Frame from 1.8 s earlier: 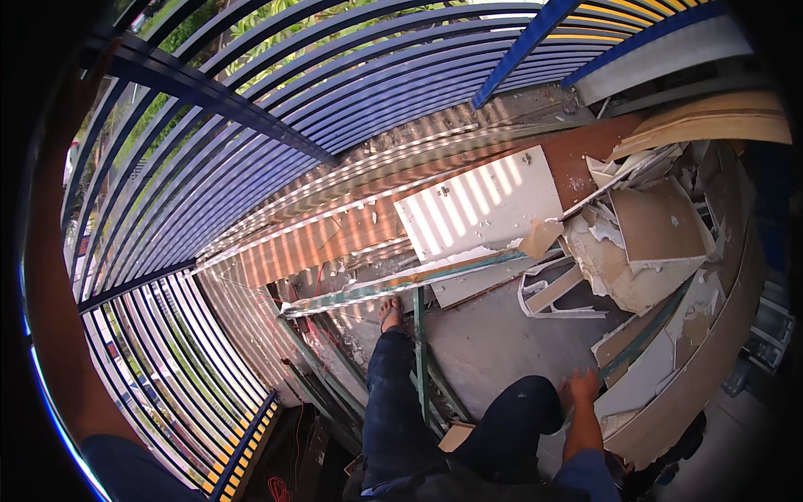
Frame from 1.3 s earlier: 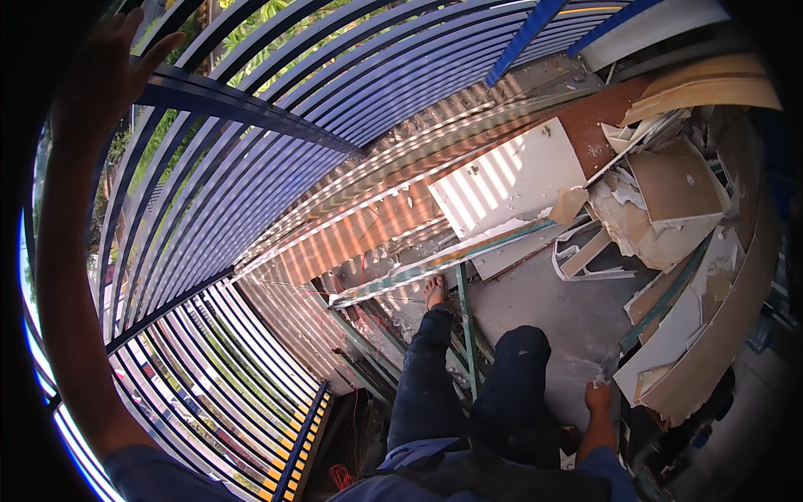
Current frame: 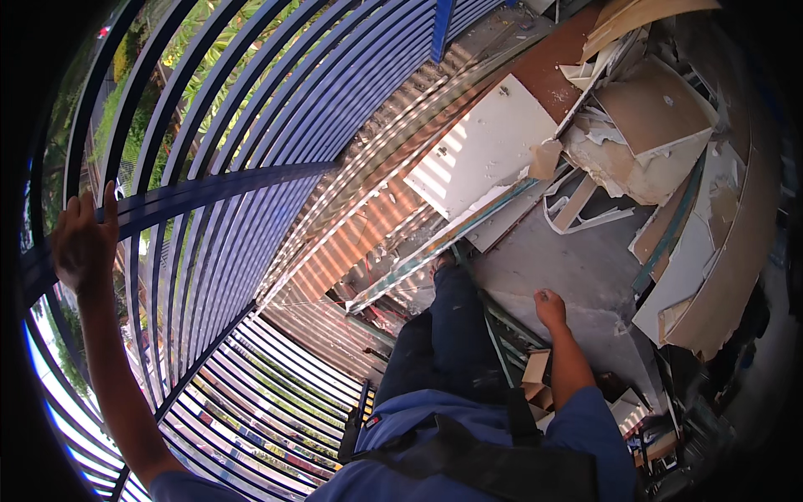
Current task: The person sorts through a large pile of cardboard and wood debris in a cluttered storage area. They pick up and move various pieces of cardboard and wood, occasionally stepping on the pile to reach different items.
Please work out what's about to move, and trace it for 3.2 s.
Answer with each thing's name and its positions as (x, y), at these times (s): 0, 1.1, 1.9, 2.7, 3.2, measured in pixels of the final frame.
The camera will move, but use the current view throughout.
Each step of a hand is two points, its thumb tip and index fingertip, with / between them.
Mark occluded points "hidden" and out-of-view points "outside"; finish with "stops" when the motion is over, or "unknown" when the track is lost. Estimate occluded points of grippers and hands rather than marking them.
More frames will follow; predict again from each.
left hand: (105, 186)/(87, 205) (107, 180)/(92, 208) (102, 184)/(91, 207) (94, 171)/(83, 166) unknown
right hand: (536, 291)/(542, 291) (540, 293)/(540, 298) (517, 307)/(514, 308) (501, 303)/(504, 302) (511, 295)/(516, 296)

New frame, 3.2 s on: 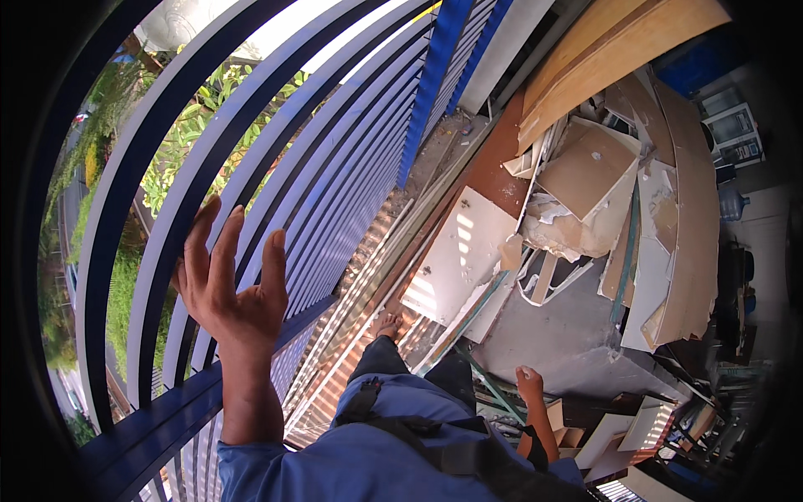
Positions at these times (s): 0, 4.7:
left hand: (268, 236)/(238, 210) (278, 187)/(226, 180)
right hand: (518, 369)/(521, 368) (476, 366)/(472, 373)

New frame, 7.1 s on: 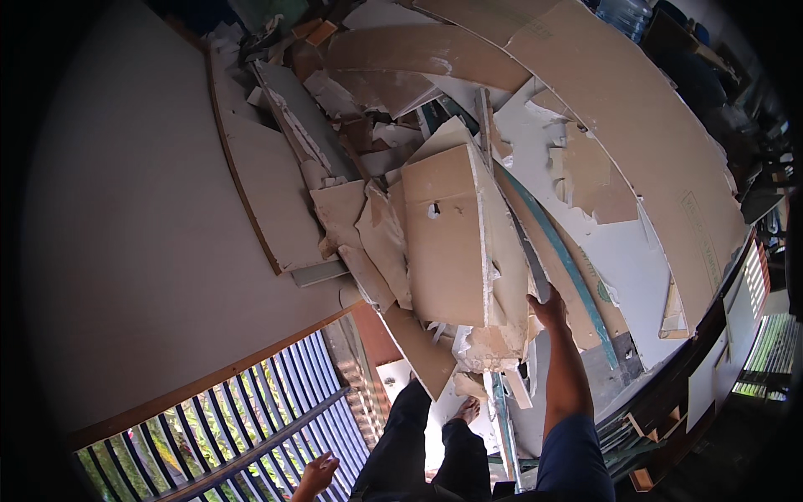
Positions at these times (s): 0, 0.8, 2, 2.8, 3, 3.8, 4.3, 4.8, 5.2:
large brown drywall sheet: (445, 236) (420, 232) (404, 267) (407, 283) (428, 261) (719, 206) (684, 248) (678, 281) (670, 261)
left hand: (335, 461)/(330, 455) (433, 252)/(410, 256) (392, 293)/(392, 288) (372, 386)/(376, 363) (392, 433)/(398, 410) (695, 193)/(690, 174) (669, 232)/(652, 218) (662, 203)/(651, 197) (610, 285)/(587, 260)
right hand: (528, 297)/(552, 283) (457, 317)/(463, 306) (444, 386)/(429, 383) (446, 432)/(434, 419) (461, 429)/(450, 414) (728, 347)/(728, 330) (689, 352)/(683, 341) (688, 313)/(683, 311) (669, 337)/(677, 331)

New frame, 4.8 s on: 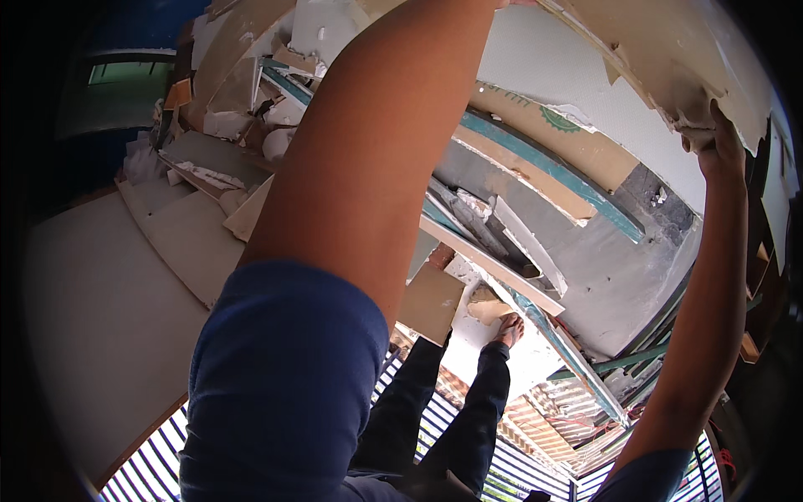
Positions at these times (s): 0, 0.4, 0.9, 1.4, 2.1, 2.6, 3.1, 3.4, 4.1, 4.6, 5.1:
large brown drywall sheet: (665, 50) (622, 22) outside stops
broken drywall pieces with torn paper: (251, 211) (251, 211) (251, 211) (251, 211) (285, 233) (305, 228) (293, 214) (299, 212) (319, 223) (347, 239) (371, 201)
long brown drywall board: (427, 301) (427, 301) (427, 301) (291, 247) (332, 240) (337, 232) (340, 214) (330, 214) (283, 215) (298, 232) (309, 241)
curled sheet of torn drywall paper: hidden hidden hidden hidden (341, 253) (332, 241) (340, 237) (336, 236) (295, 217) (273, 203) (270, 201)
left hand: outside (536, 106)/(494, 92) (349, 282)/(347, 305) (335, 259)/(342, 263) (382, 254)/(383, 267) (406, 246)/(404, 256) (428, 257)/(403, 245) (401, 275)/(389, 256) (349, 225)/(348, 226) (369, 268)/(361, 270) (375, 275)/(369, 281)
right hand: (715, 98)/(707, 99) (707, 151)/(717, 138) (500, 276)/(522, 258) (411, 337)/(426, 306) (484, 337)/(484, 317) (455, 309)/(470, 270) (368, 248)/(384, 229) (377, 253)/(392, 234) (396, 265)/(406, 254) (442, 327)/(464, 326) (498, 386)/(519, 377)

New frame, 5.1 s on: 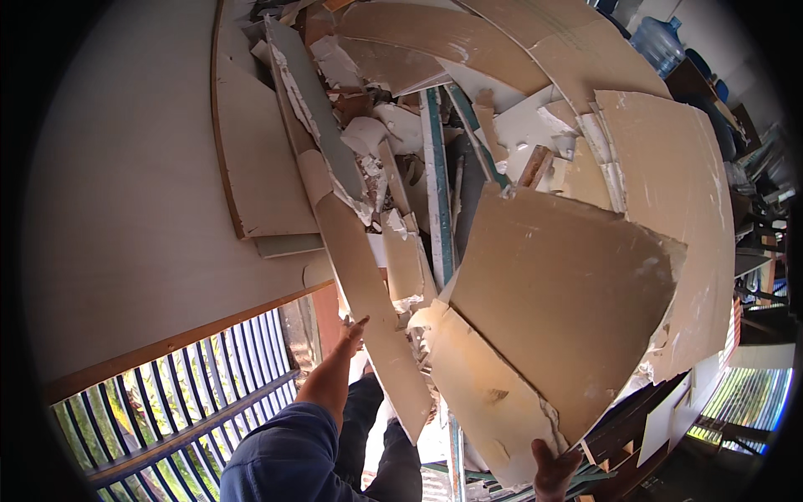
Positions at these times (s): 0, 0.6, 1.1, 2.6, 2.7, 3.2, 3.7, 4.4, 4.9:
broken drywall pieces with torn paper: (552, 326) (706, 220) (672, 235) stops
long brown drywall board: (351, 257) (340, 248) (341, 268) (385, 257) (375, 255) (410, 263) (703, 199) (673, 197) (673, 197)
green metal bar: (477, 141) (477, 141) (498, 211) (413, 288) (430, 312) stops
curled sheet of torn drywall paper: (316, 178) (304, 180) (301, 183) (430, 304) (430, 312) (425, 362) (669, 152) (449, 267) (449, 267)
left hand: (364, 317)/(343, 314) (362, 315)/(335, 313) (359, 307)/(347, 318) (436, 275)/(420, 280) (400, 294)/(392, 288) (457, 362)/(449, 347) (747, 149)/(734, 145) (332, 438)/(311, 414) (366, 441)/(347, 416)
right hand: (535, 443)/(544, 440) (734, 305)/(729, 287) (521, 302)/(523, 304) (501, 479)/(507, 467) (496, 489)/(503, 476) outside (662, 466)/(677, 455) (537, 388)/(549, 384) (445, 366)/(461, 361)

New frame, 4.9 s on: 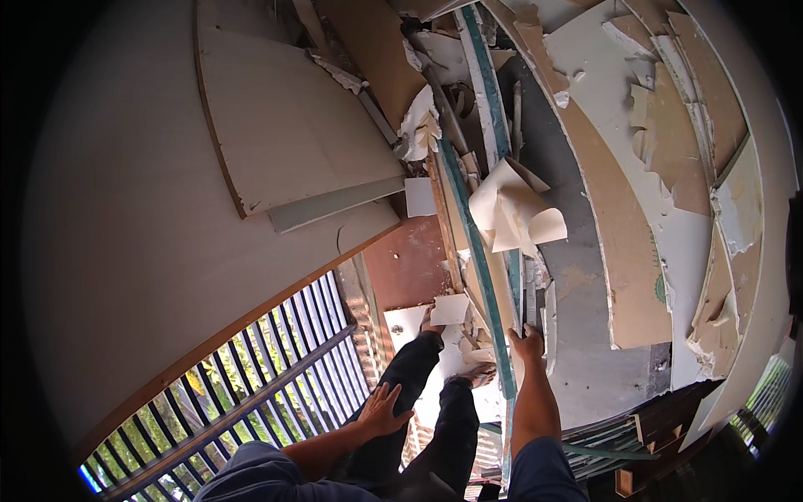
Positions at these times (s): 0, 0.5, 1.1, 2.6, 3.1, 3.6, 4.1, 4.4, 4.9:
green metal bar: (483, 270) (472, 246) (550, 273) stops
narrow drywall strip and grey-green panel: (499, 289) (499, 289) (499, 289) (498, 262) (666, 277) hidden (783, 230) stops
left hand: (412, 414)/(396, 384) (416, 405)/(400, 381) (425, 397)/(412, 372) (420, 399)/(407, 380) (416, 398)/(405, 376) (373, 390)/(376, 378) (363, 444)/(350, 430) (369, 417)/(361, 398) (399, 330)/(388, 304)
right hand: (508, 330)/(526, 325) (486, 361)/(496, 363) (546, 427)/(557, 427) (513, 360)/(522, 362) (608, 474)/(616, 467) unknown

